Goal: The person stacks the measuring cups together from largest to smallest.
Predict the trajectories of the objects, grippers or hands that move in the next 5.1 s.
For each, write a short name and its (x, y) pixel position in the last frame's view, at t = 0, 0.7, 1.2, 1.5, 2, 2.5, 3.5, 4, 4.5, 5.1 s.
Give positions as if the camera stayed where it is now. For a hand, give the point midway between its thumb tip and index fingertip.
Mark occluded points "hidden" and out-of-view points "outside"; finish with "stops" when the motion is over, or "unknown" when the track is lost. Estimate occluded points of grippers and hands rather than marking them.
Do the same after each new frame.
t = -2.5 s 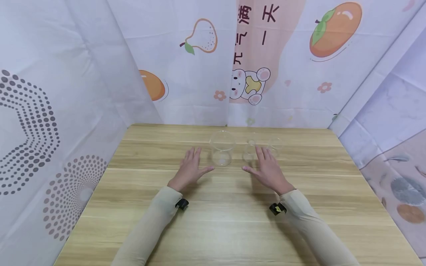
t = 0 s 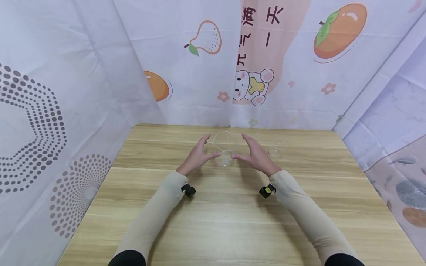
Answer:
large clear measuring cup: (226, 149) (226, 149) (226, 149) (226, 149) (226, 148) (225, 148) (227, 149) (229, 152) (230, 158) (233, 165)
left hand: (213, 144) (215, 145) (217, 144) (218, 145) (220, 145) (219, 144) (221, 144) (223, 146) (225, 151) (228, 159)
right hand: (237, 145) (233, 142) (231, 143) (230, 144) (229, 144) (228, 144) (231, 144) (234, 147) (236, 152) (237, 160)

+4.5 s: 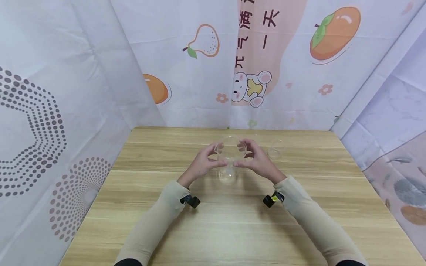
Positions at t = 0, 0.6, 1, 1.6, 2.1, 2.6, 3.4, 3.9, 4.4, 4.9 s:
large clear measuring cup: (230, 159) (232, 166) (234, 170) (234, 176) (234, 178) stops
left hand: (224, 152) (228, 161) (229, 166) (228, 172) (229, 174) stops
right hand: (235, 153) (237, 161) (238, 167) (238, 174) (238, 174) (239, 175) stops

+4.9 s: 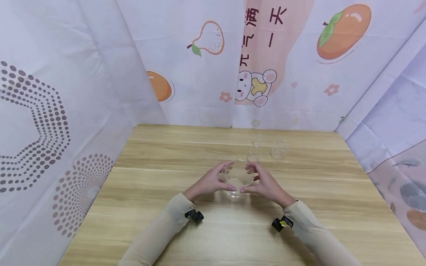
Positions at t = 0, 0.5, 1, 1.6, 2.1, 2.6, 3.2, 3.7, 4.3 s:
right hand: (241, 178) (244, 175) (247, 171) (247, 165) (249, 161) (253, 156) (259, 150) (261, 146) (266, 145)

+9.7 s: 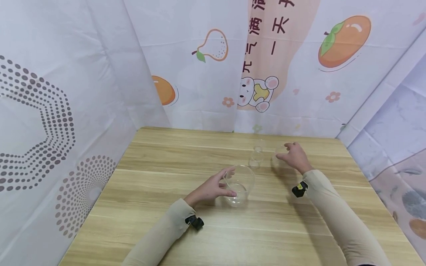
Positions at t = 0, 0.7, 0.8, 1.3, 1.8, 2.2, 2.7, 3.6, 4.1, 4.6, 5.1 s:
medium clear measuring cup: (280, 155) (278, 154) (278, 153) (276, 152) (273, 151) (271, 150) (269, 150) (265, 150) (263, 152) (260, 153) (257, 156)
right hand: (281, 151) (280, 148) (280, 148) (277, 146) (275, 146) (272, 145) (270, 145) (265, 145) (262, 147) (259, 148) (254, 152)

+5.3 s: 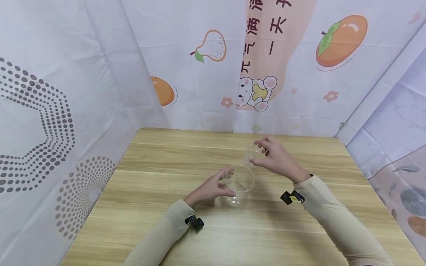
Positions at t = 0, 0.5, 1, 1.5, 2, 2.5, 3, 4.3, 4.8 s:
medium clear measuring cup: (254, 157) (250, 160) (246, 164) (244, 168) (241, 172) (240, 176) (239, 178) (236, 181) (236, 182)
right hand: (251, 153) (247, 157) (244, 161) (241, 165) (239, 170) (237, 174) (236, 176) (234, 181) (233, 182)

